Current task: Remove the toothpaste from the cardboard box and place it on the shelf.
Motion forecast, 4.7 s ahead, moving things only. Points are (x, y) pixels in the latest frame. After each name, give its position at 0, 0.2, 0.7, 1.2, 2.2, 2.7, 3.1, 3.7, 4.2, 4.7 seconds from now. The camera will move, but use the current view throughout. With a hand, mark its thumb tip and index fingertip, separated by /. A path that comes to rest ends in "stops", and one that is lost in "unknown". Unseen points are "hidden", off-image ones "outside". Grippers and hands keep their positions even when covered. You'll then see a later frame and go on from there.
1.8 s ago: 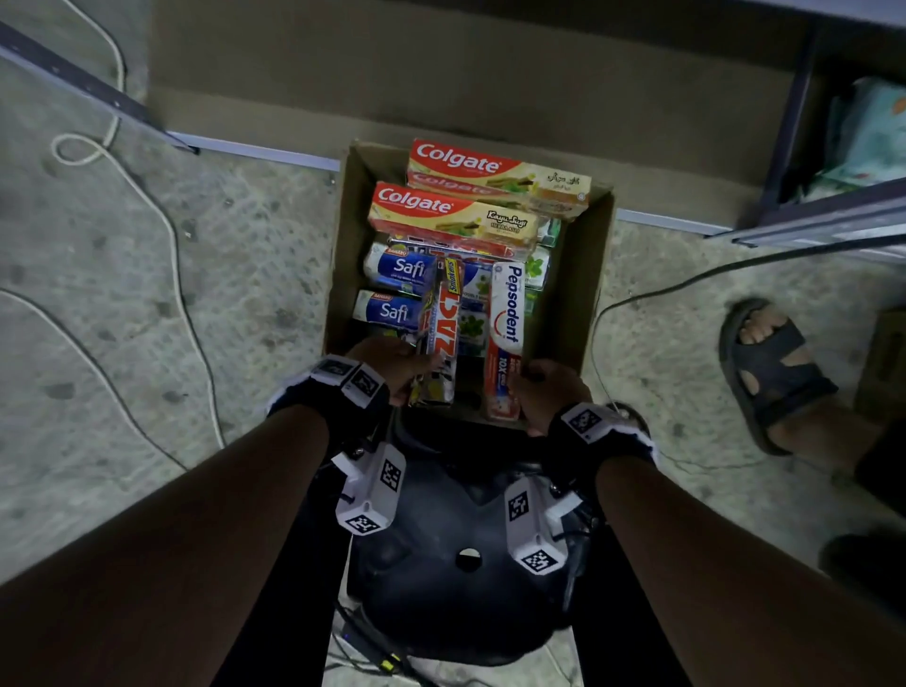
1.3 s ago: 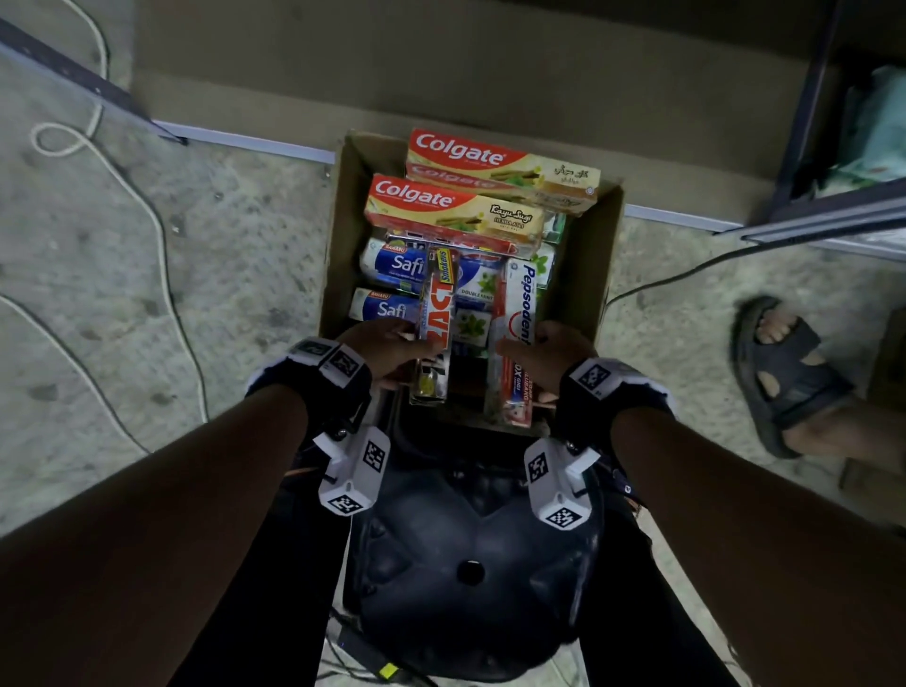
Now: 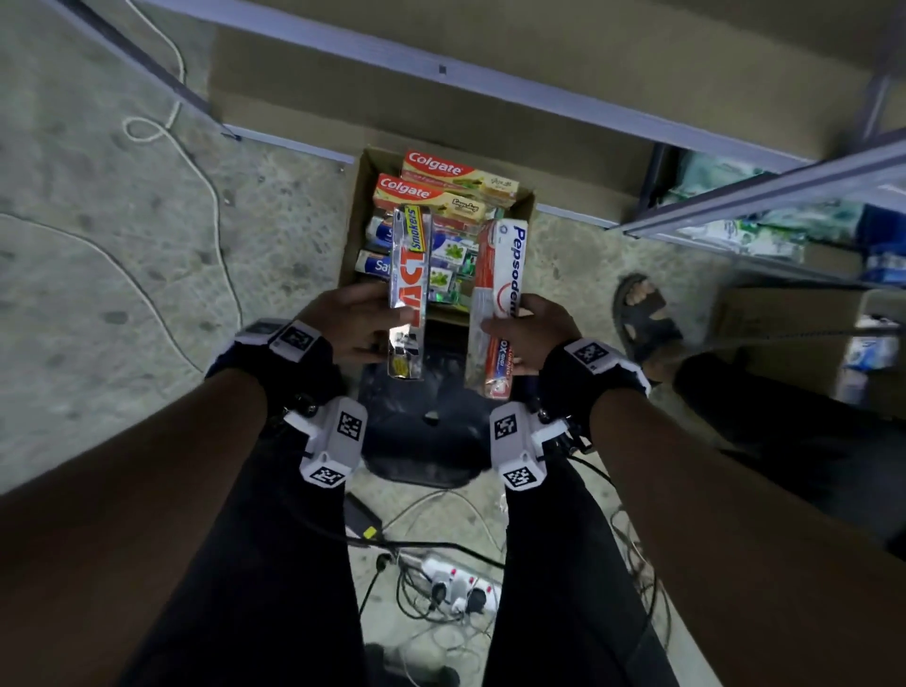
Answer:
black and silver Zact toothpaste box: (409, 290) (404, 301) (387, 257) hidden hidden hidden hidden hidden hidden hidden
white and red Pepsodent toothpaste box: (500, 306) (514, 316) (603, 282) hidden hidden hidden hidden hidden hidden hidden
left hand: (412, 313)/(412, 295) (408, 331)/(407, 304) (384, 342)/(388, 258) unknown
right hand: (481, 316)/(497, 304) (493, 332)/(505, 315) (580, 327)/(590, 269) unknown

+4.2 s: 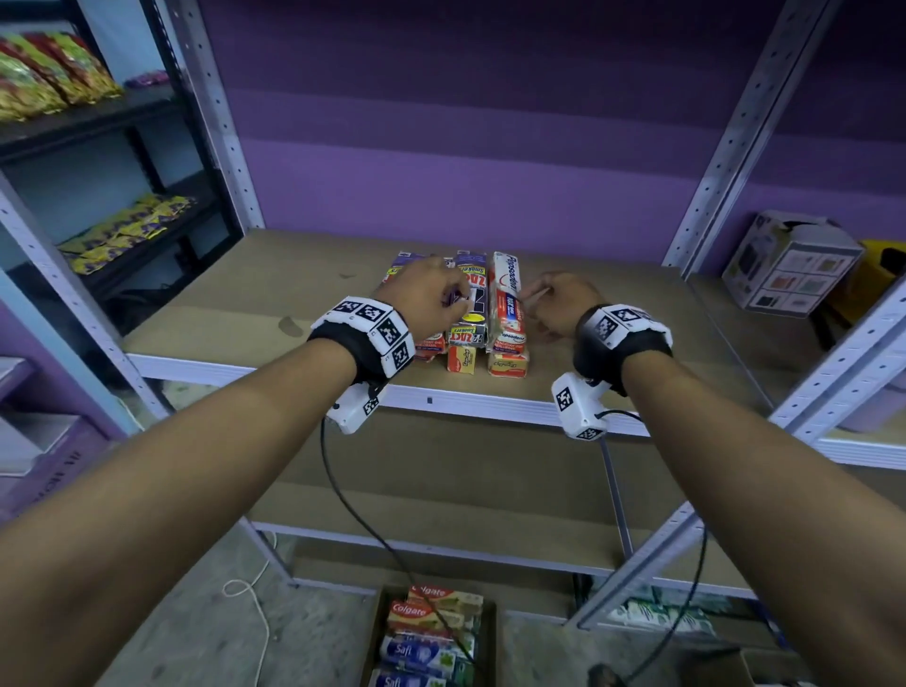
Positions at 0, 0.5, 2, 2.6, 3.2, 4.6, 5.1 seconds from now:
red and cream Colgate toothpaste box: (429, 618) (429, 618) (429, 618) (424, 623) (419, 627) (413, 649) (415, 648)
black and silver Zact toothpaste box: hidden hidden hidden hidden (414, 623) (449, 675) (447, 684)
left hand: (470, 303)/(466, 298) (444, 440)/(445, 436) (404, 649)/(403, 636) (403, 637)/(403, 611) (406, 659)/(403, 637) outside outside
right hand: (532, 302)/(519, 301) (526, 413)/(528, 414) (468, 641)/(461, 640) (455, 647)/(465, 618) (454, 651)/(459, 621) outside outside

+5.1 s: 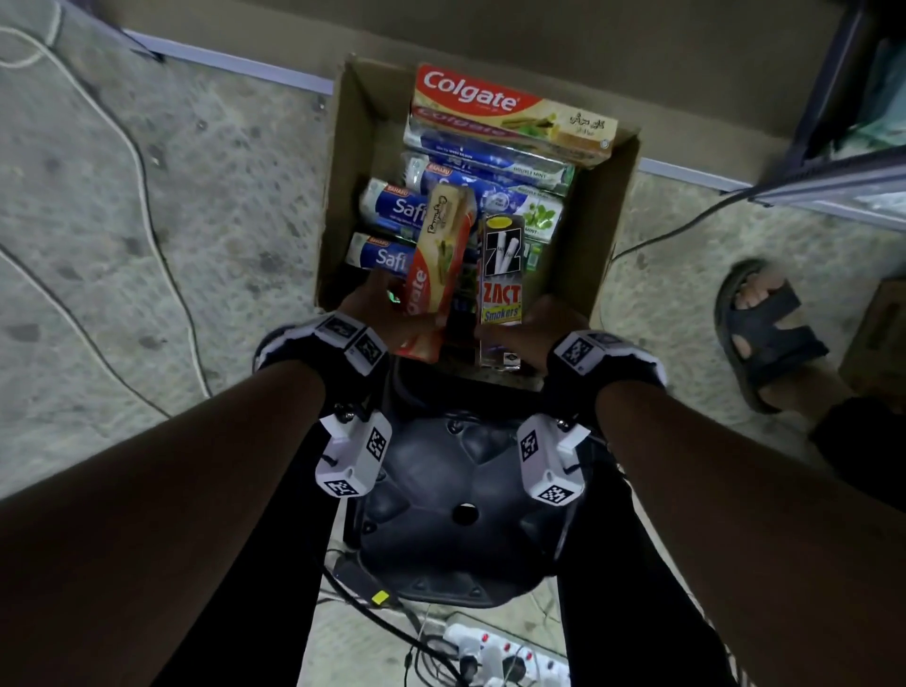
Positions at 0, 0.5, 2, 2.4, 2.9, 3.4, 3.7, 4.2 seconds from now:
red and cream Colgate toothpaste box: (436, 269) (442, 255) outside hidden hidden hidden hidden hidden
black and silver Zact toothpaste box: (501, 290) (501, 289) outside hidden hidden hidden hidden hidden
left hand: (444, 318)/(406, 292) (443, 280)/(437, 265) outside/(418, 612) unknown
right hand: (471, 324)/(504, 337) (465, 281)/(481, 281) unknown

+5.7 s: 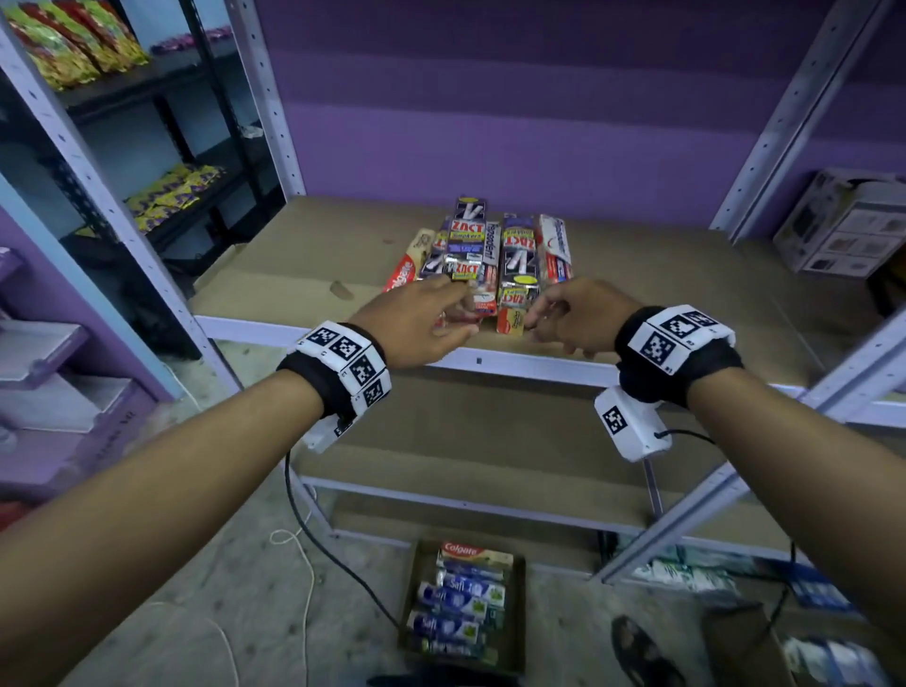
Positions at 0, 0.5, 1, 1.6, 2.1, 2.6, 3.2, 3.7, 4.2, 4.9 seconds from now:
red and cream Colgate toothpaste box: (477, 555) (477, 555) (477, 555) (477, 555) (477, 555) (468, 548) (480, 545) (489, 549) (488, 566) (482, 604)
black and silver Zact toothpaste box: hidden hidden hidden hidden hidden hidden (476, 559) (476, 567) (460, 582) (453, 620)
left hand: (473, 329)/(468, 315) (461, 479)/(461, 483) (461, 593)/(452, 601) (449, 574)/(447, 579) (441, 565)/(434, 559) (438, 557)/(442, 552) (459, 565)/(454, 545) (457, 579)/(457, 556) (461, 598)/(444, 596) (460, 644)/(443, 633)
right hand: (531, 333)/(531, 331) (536, 500)/(530, 506) (534, 607)/(529, 612) (521, 596)/(514, 598) (508, 569)/(500, 567) (486, 562)/(487, 543) (507, 553)/(502, 540) (505, 559)/(506, 549) (495, 586)/(497, 585) (488, 642)/(487, 649)

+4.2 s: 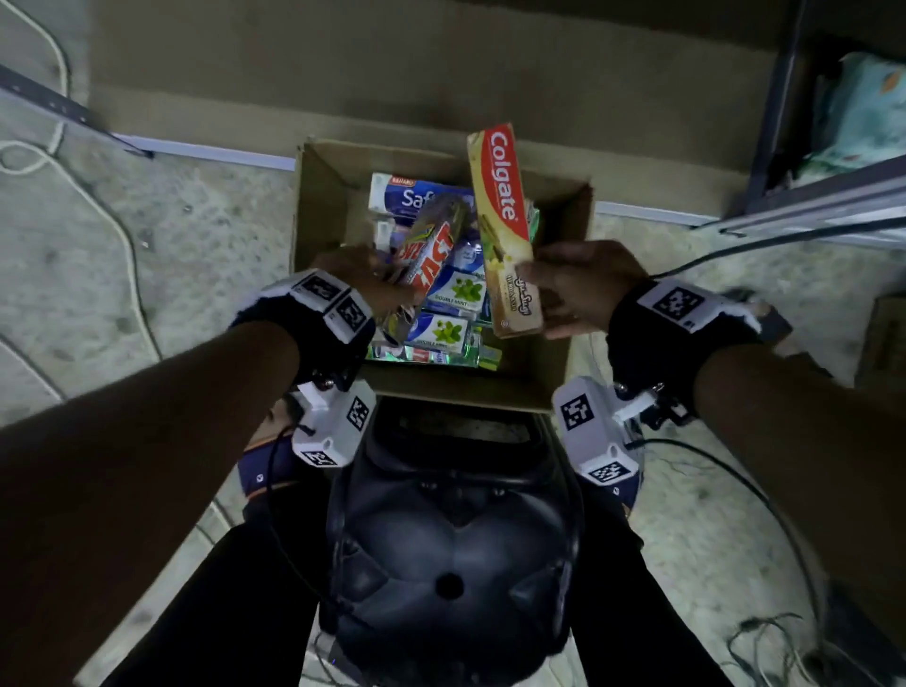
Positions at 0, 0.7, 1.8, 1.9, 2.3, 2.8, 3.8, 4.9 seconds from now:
red and cream Colgate toothpaste box: (505, 231) (483, 347) (497, 345) (507, 345) (565, 458) outside hidden hidden
black and silver Zact toothpaste box: (426, 255) (412, 328) (419, 330) (417, 338) (404, 406) (304, 672) hidden hidden
left hand: (427, 290)/(391, 281) (426, 376)/(393, 349) (396, 357)/(398, 324) (395, 369)/(395, 332) (387, 473)/(383, 399) outside/(251, 675) unknown
right hand: (516, 269)/(521, 267) (489, 371)/(485, 377) (456, 349)/(491, 349) (467, 353)/(498, 348) (513, 476)/(540, 419) outside/(701, 671) unknown

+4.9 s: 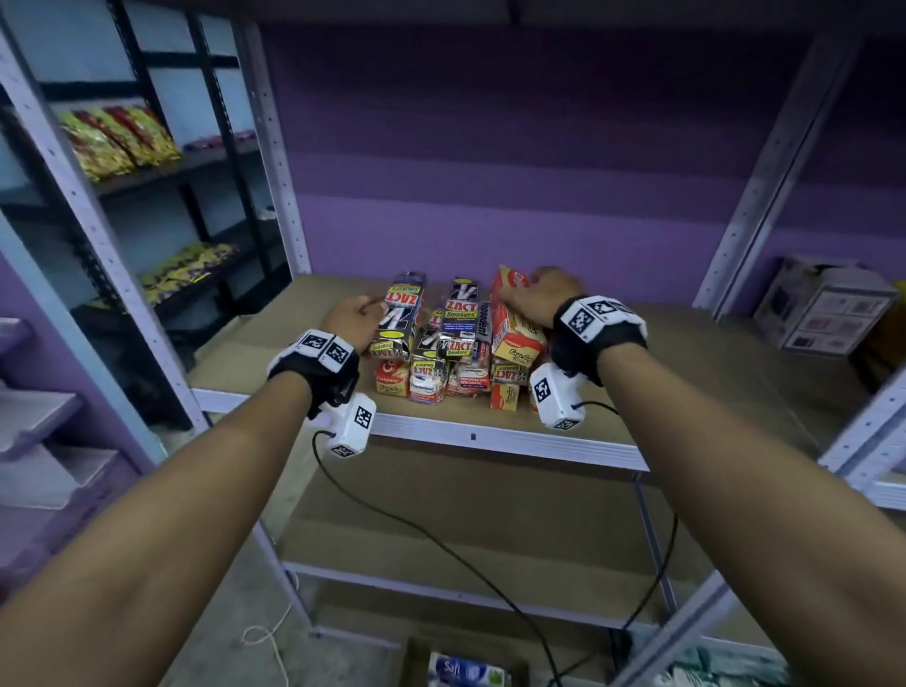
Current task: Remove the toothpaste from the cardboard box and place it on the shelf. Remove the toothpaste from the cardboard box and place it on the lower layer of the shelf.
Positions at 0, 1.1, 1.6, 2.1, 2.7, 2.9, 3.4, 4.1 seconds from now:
red and cream Colgate toothpaste box: (515, 316) (480, 322) (480, 322) (480, 322) (480, 322) (480, 322) hidden hidden
left hand: (384, 301)/(390, 300) (411, 291)/(415, 292) (449, 362)/(448, 364) (457, 549)/(458, 563) (433, 661)/(435, 686) (432, 660)/(437, 685) (445, 668)/(449, 680) (458, 683)/outside
right hand: (497, 285)/(518, 295) (507, 298)/(496, 303) (522, 377)/(518, 387) (536, 582)/(527, 590) outside outside outside outside

